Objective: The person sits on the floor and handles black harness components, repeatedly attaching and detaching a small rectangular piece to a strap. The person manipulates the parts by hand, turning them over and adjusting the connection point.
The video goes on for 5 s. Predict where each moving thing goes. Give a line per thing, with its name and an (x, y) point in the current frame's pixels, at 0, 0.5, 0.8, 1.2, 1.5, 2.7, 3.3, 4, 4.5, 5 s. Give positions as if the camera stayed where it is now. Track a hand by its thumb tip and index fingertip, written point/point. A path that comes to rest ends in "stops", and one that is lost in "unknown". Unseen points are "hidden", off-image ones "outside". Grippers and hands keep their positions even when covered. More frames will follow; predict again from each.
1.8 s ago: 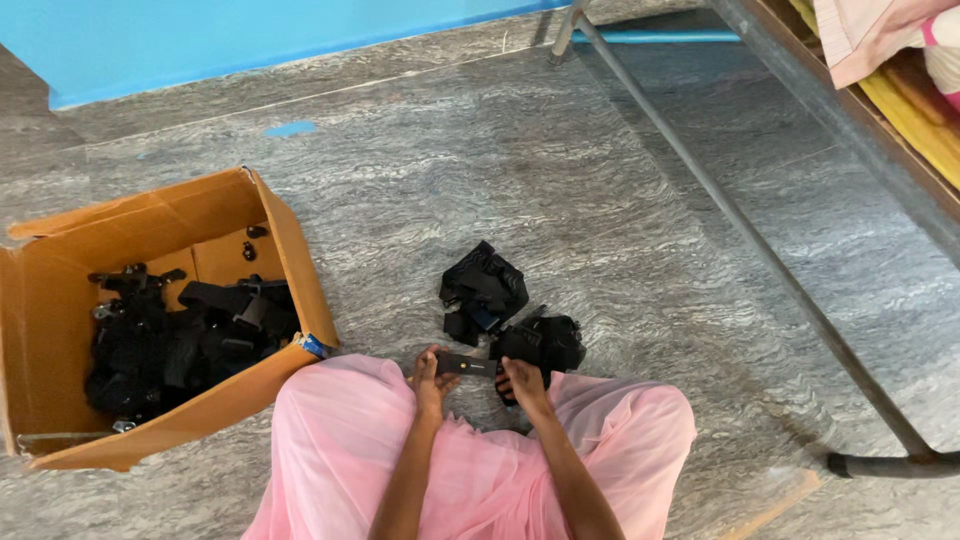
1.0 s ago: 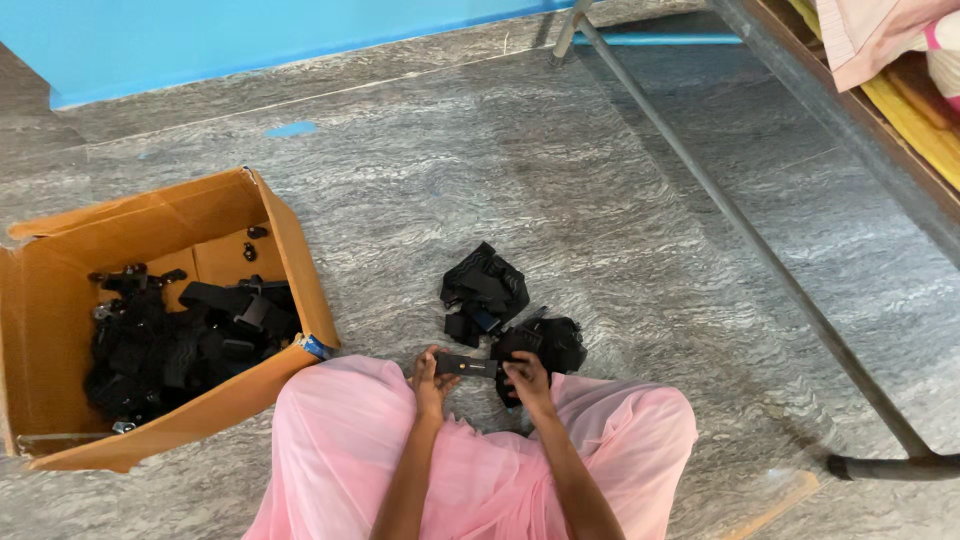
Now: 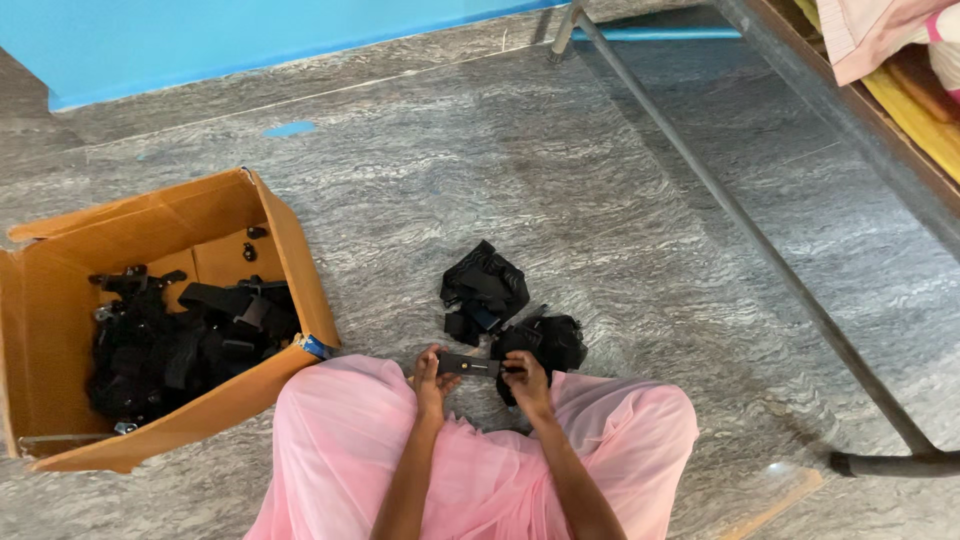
right hand: (504, 365)/(508, 351) (499, 371)/(499, 358) (506, 359)/(500, 374) (501, 368)/(499, 360) (505, 358)/(499, 371) (500, 378)/(501, 356) (500, 362)/(498, 362) (505, 366)/(503, 362) (513, 359)/(520, 345) (507, 375)/(508, 352)

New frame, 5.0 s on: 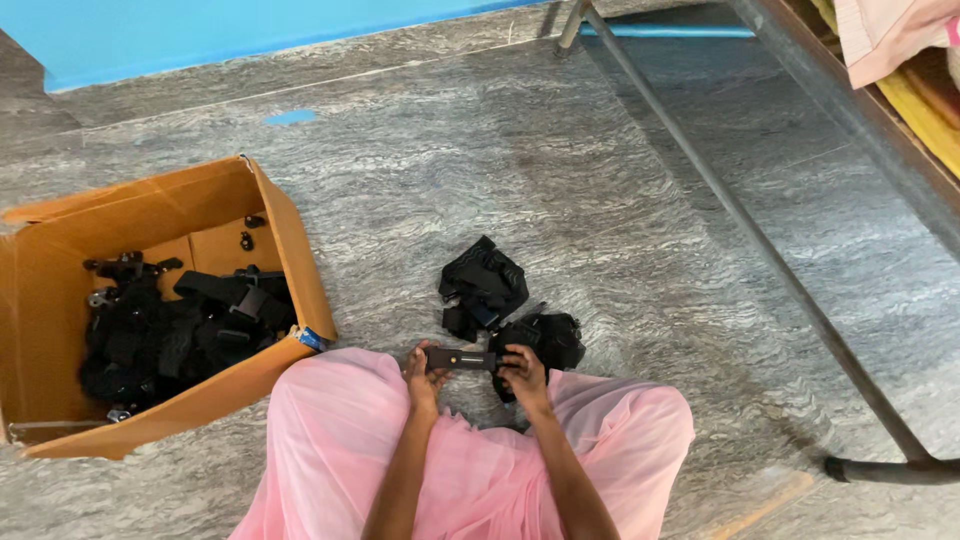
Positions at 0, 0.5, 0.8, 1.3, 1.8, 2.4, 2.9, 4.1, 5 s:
right hand: (504, 369)/(505, 346) (503, 357)/(501, 352) (500, 356)/(499, 359) (497, 361)/(498, 353) (499, 353)/(496, 360) stops

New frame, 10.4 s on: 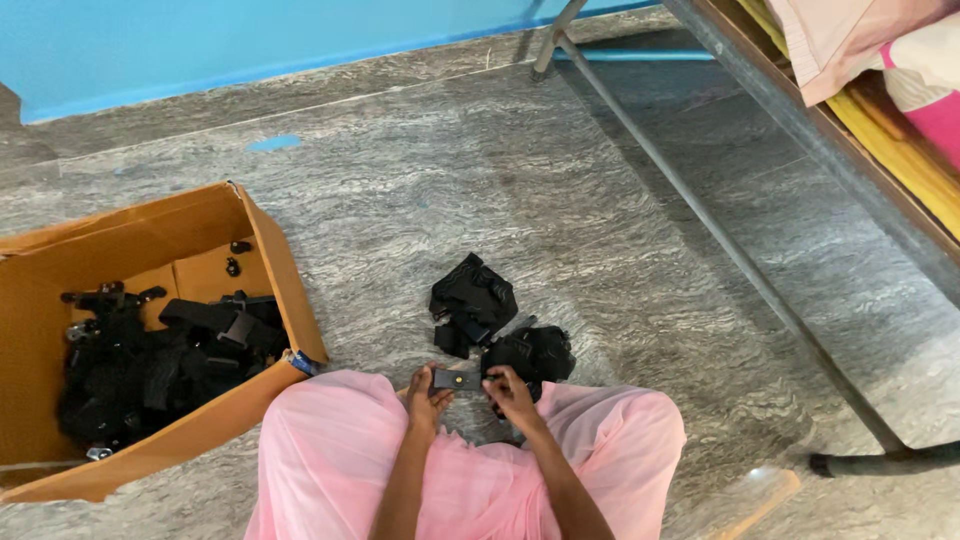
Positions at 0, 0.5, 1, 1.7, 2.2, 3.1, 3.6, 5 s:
left hand: (425, 365)/(432, 360) (427, 365)/(434, 361) (428, 365)/(435, 361) (445, 371)/(448, 364) (448, 374)/(463, 395) (455, 381)/(450, 380) (446, 370)/(453, 380) (424, 367)/(439, 376)

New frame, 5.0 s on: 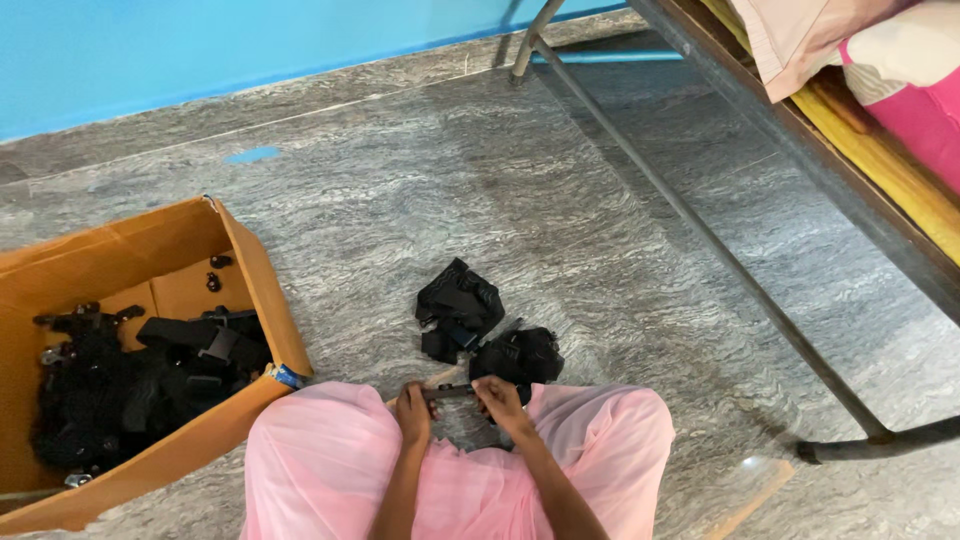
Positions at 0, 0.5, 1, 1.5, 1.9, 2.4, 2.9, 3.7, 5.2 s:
black rectangular phone clamp: (449, 390) (448, 392) (446, 393) (444, 399) (440, 408) (445, 406) (443, 396) (468, 389) (452, 383)
left hand: (412, 378)/(428, 386) (413, 379)/(428, 386) (411, 380)/(427, 387) (418, 378)/(432, 388) (424, 387)/(437, 402) (415, 391)/(435, 401) (416, 382)/(414, 375) (470, 399)/(465, 372) (427, 371)/(430, 376)
right hand: (472, 384)/(469, 384) (474, 386)/(471, 385) (468, 398)/(469, 386) (466, 403)/(469, 393) (457, 406)/(469, 406) (471, 392)/(475, 405) (472, 382)/(471, 402) (477, 382)/(483, 363) (469, 386)/(473, 379)

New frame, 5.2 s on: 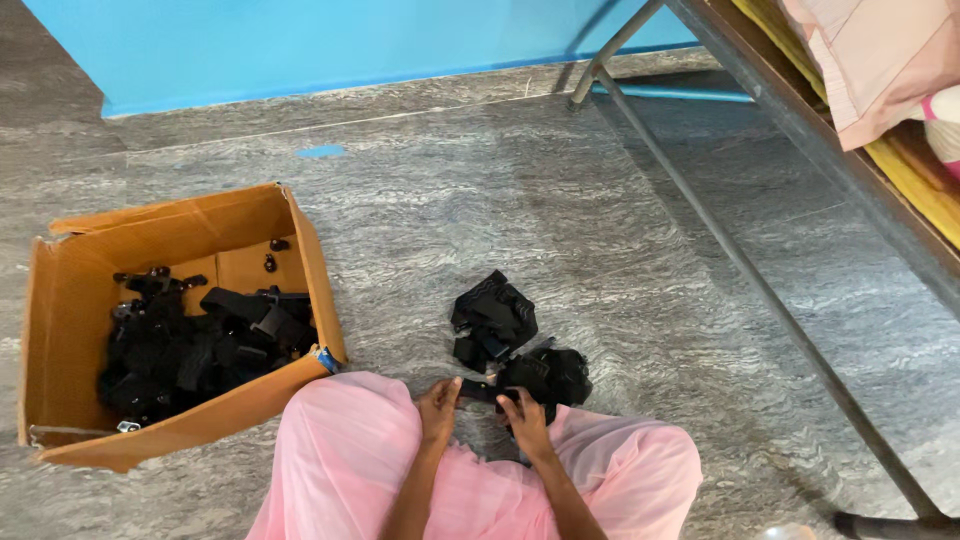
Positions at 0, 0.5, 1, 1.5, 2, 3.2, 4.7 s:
right hand: (498, 397)/(502, 391) (500, 392)/(486, 414) (492, 406)/(484, 415) (489, 412)/(501, 389) (500, 407)/(508, 382) (502, 401)/(510, 380) (485, 413)/(495, 387)

